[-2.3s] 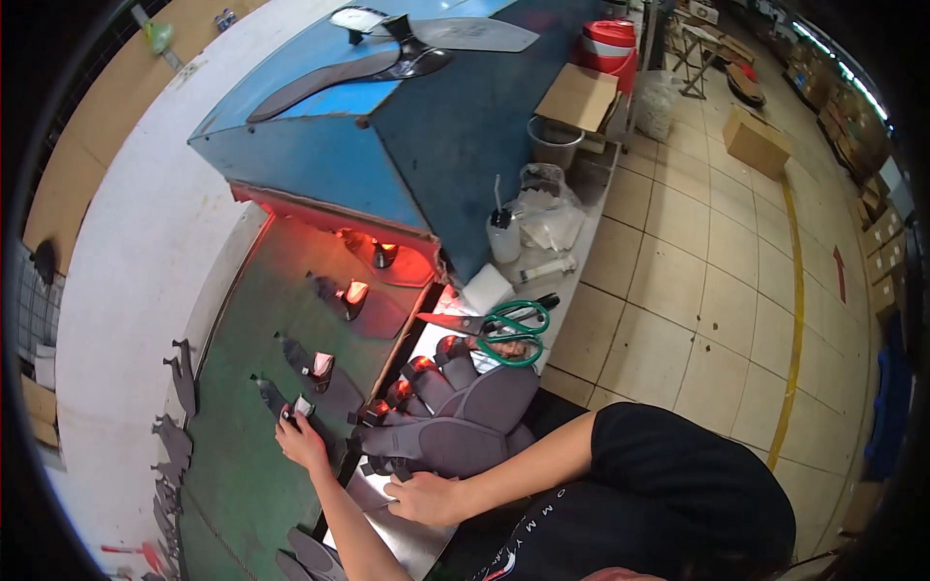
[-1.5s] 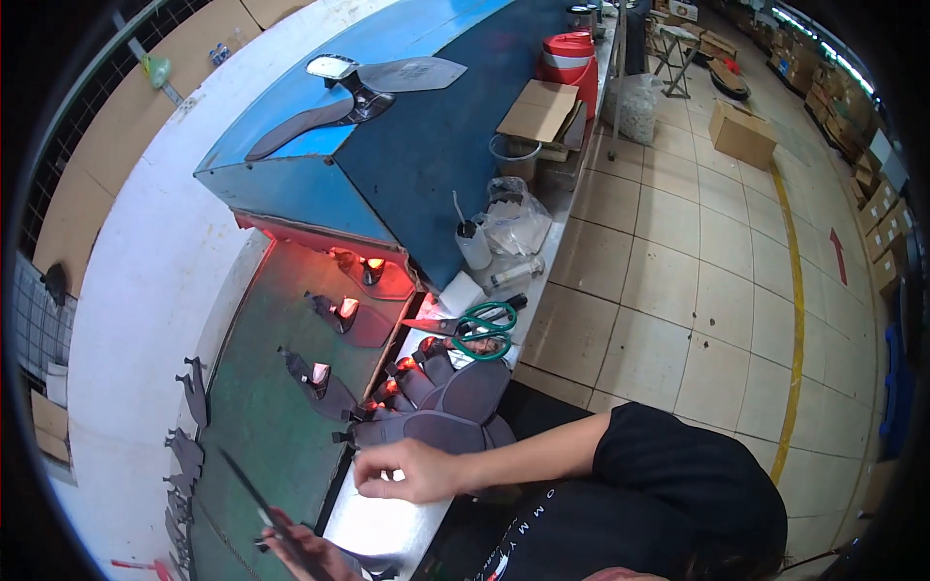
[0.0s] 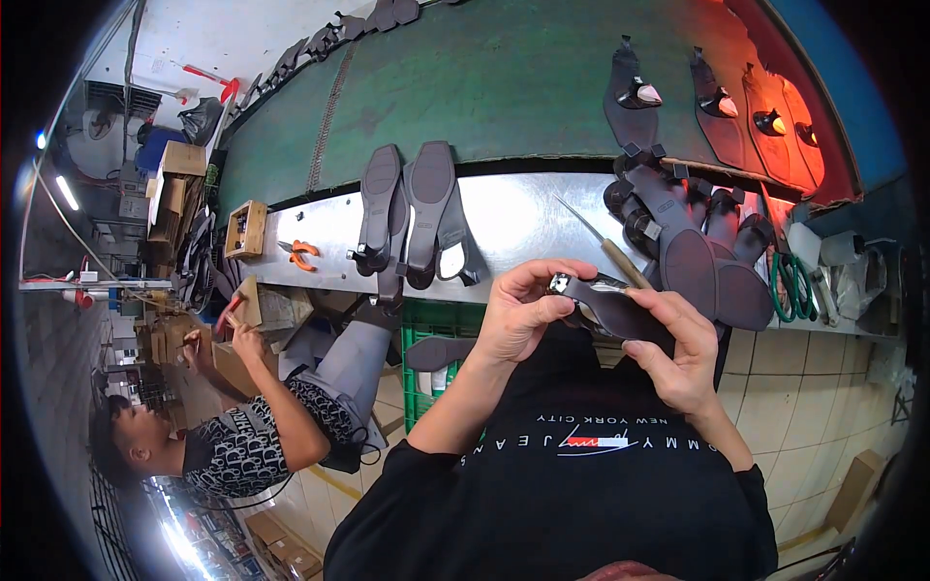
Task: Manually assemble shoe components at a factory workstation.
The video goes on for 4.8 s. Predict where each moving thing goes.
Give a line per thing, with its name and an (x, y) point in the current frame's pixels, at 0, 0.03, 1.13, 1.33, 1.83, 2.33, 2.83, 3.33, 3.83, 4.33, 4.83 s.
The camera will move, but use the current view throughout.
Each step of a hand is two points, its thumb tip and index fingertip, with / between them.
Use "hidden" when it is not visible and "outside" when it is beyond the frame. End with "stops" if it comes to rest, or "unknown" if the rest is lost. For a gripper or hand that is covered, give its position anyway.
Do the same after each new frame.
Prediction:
dark grey shoe sole: (628, 315) (628, 315) (620, 327) (622, 334) (611, 332) (624, 323) (614, 318) (615, 327) (613, 328) (596, 334) (601, 334)
black shoe heel: (573, 290) (573, 291) (575, 308) (574, 320) (580, 323) (583, 308) (581, 306) (579, 306) (568, 314) (561, 333) (561, 334)
left hand: (568, 306)/(571, 272) (568, 307)/(571, 272) (565, 327)/(577, 291) (559, 332)/(576, 302) (553, 335)/(579, 309) (562, 316)/(587, 279) (572, 319)/(587, 280) (569, 315)/(587, 277) (564, 302)/(574, 261) (567, 328)/(587, 311) (575, 325)/(582, 315)
right hand: (630, 344)/(635, 294) (630, 344)/(635, 293) (630, 346)/(624, 301) (629, 350)/(622, 307) (622, 350)/(616, 312) (622, 332)/(617, 305) (616, 341)/(606, 327) (603, 354)/(607, 330) (606, 357)/(608, 339) (608, 342)/(624, 336) (604, 339)/(614, 323)

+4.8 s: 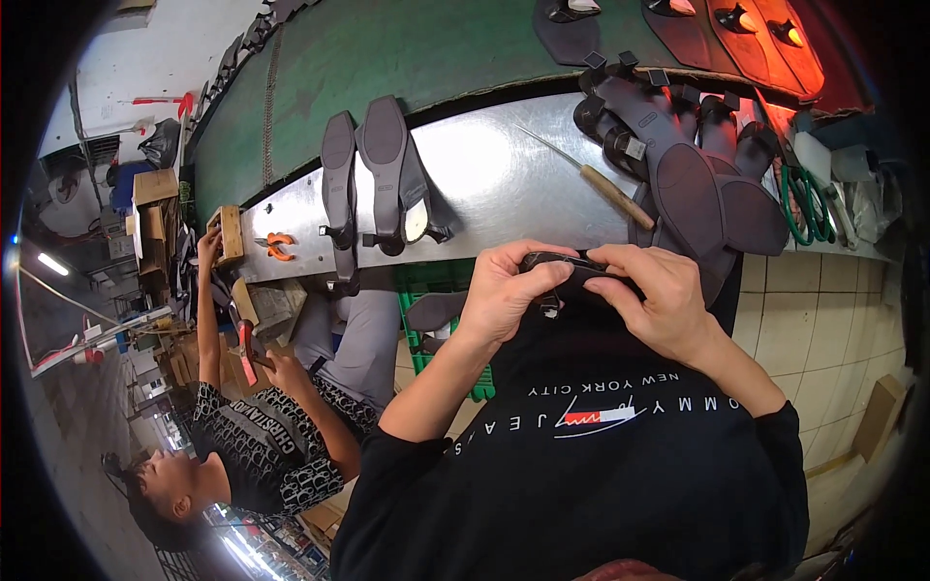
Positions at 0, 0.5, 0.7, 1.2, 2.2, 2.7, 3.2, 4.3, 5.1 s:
dark grey shoe sole: (593, 276) (578, 274) (539, 286) (481, 150) (571, 159) (603, 174) (618, 187) (524, 126) (548, 138)
black shoe heel: (546, 282) (537, 281) (490, 293) (443, 261) (522, 262) (516, 245) (515, 250) (524, 252) (551, 223)
wooden-handled awl: (587, 171) (587, 171) (587, 171) (565, 167) (574, 221) (572, 248) (538, 267) (551, 280) (544, 220)
left hand: (563, 269)/(570, 255) (571, 275)/(564, 273) (512, 290)/(507, 278) (411, 244)/(421, 231) (479, 205)/(505, 215) (424, 224)/(508, 227) (415, 218)/(502, 230) (456, 191)/(520, 195) (507, 186)/(544, 200)
right hand: (596, 283)/(605, 263) (593, 282)/(601, 277) (572, 269)/(575, 270) (586, 177)/(567, 149) (583, 236)/(554, 218) (575, 246)/(546, 226) (556, 272)/(546, 268) (561, 291)/(564, 289) (539, 254)/(518, 208)

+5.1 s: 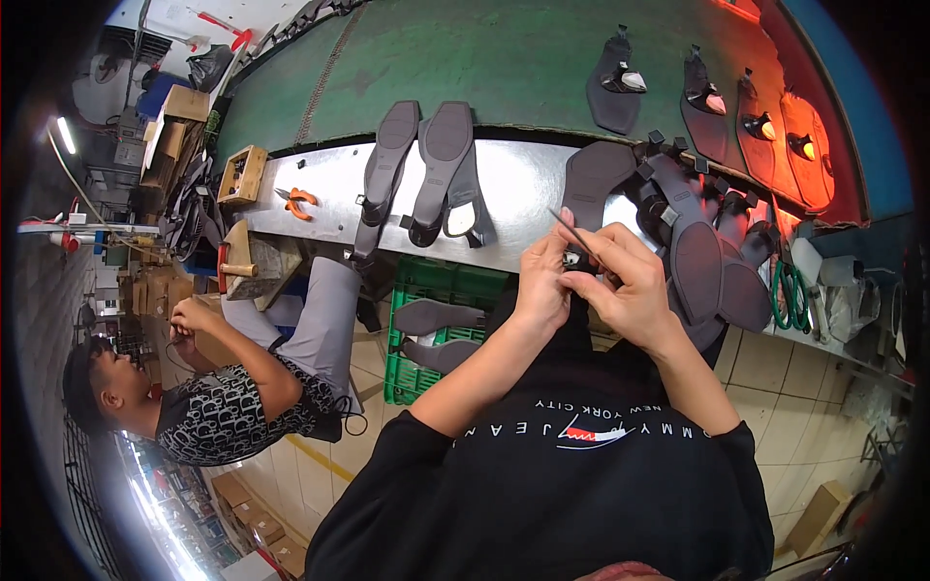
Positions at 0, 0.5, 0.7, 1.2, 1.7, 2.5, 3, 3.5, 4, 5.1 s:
dark grey shoe sole: (590, 189) (591, 187) (584, 185) (522, 189) (518, 188) (401, 166) stops
black shoe heel: (575, 260) (598, 259) (603, 261) (597, 261) (596, 265) (379, 234) stops
dark grey shoe sole: (613, 89) (613, 89) (613, 89) (613, 89) (613, 89) (613, 89) (613, 89) (619, 78) (619, 47) (850, 371)
black shoe heel: (625, 81) (625, 81) (625, 81) (625, 81) (625, 81) (625, 81) (625, 81) (623, 84) (611, 39) (634, 286)
wooden-handled awl: (587, 250) (660, 228) (670, 230) (625, 295) (635, 273) (704, 230) (709, 203) (726, 225) (740, 244) (714, 215)
left hand: (557, 214)/(584, 236) (569, 216)/(605, 226) (581, 222)/(608, 224) (607, 262)/(599, 213) (597, 268)/(592, 214) (323, 193)/(319, 186) (605, 88)/(573, 59) (590, 90)/(582, 76) (533, 42)/(531, 38) (570, 241)/(571, 221)
right hand: (573, 278)/(570, 233) (615, 255)/(617, 215) (639, 249)/(638, 206) (633, 292)/(642, 233) (642, 275)/(628, 238) (700, 246)/(687, 216) (718, 227)/(717, 203) (679, 212)/(679, 197) (678, 214)/(689, 194) (731, 291)/(753, 276)

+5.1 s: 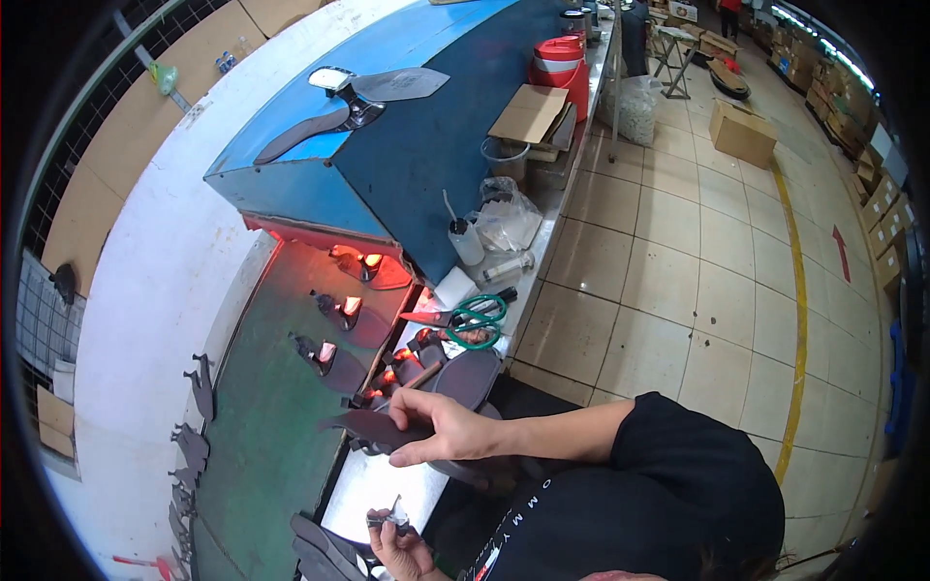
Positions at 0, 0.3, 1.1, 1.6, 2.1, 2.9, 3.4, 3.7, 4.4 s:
dark grey shoe sole: (389, 433) (387, 465) (411, 505) (416, 504) (414, 507) (420, 511) (423, 497) (423, 497) (431, 495)
black shoe heel: (392, 519) (400, 545) (381, 530) (383, 528) (388, 528) (400, 528) (400, 517) stops
left hand: (388, 520)/(378, 512) (401, 543)/(393, 533) (407, 530)/(387, 519) (411, 529)/(393, 520) (415, 532)/(393, 516) (425, 540)/(404, 521) (422, 528)/(402, 503) (423, 525)/(401, 498) (422, 517)/(405, 493)
right hand: (396, 464)/(401, 428) (411, 483)/(406, 459) (436, 501)/(402, 494) (443, 497)/(408, 492) (439, 499)/(405, 496) (437, 508)/(401, 504) (440, 499)/(410, 493) (438, 495)/(424, 496) (455, 508)/(430, 504)

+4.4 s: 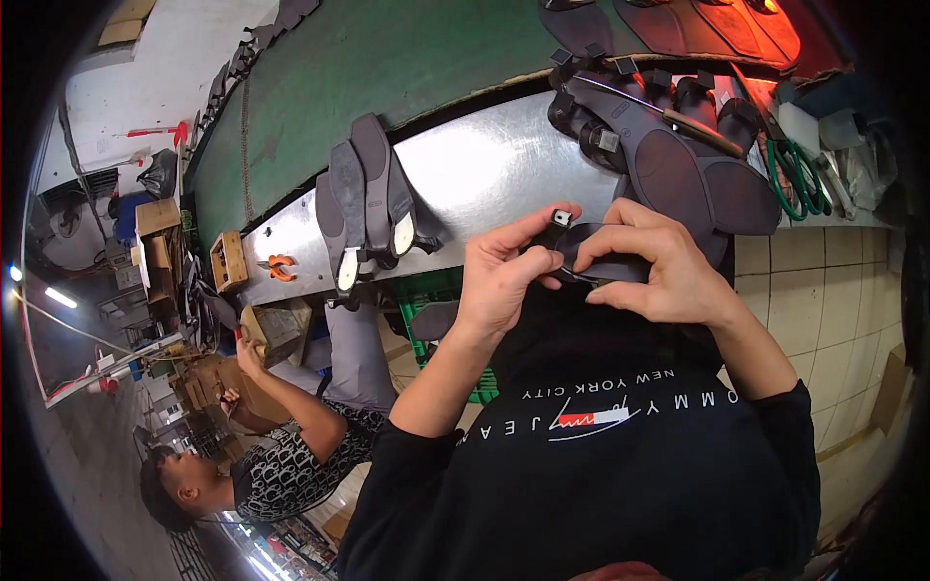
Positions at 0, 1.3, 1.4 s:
dark grey shoe sole: (604, 256) (585, 283) (585, 284)
black shoe heel: (555, 240) (549, 288) (549, 288)
left hand: (554, 256)/(566, 209) (556, 274)/(575, 251) (555, 274)/(574, 253)
right hand: (606, 296)/(592, 263) (604, 292)/(617, 276) (602, 292)/(616, 277)

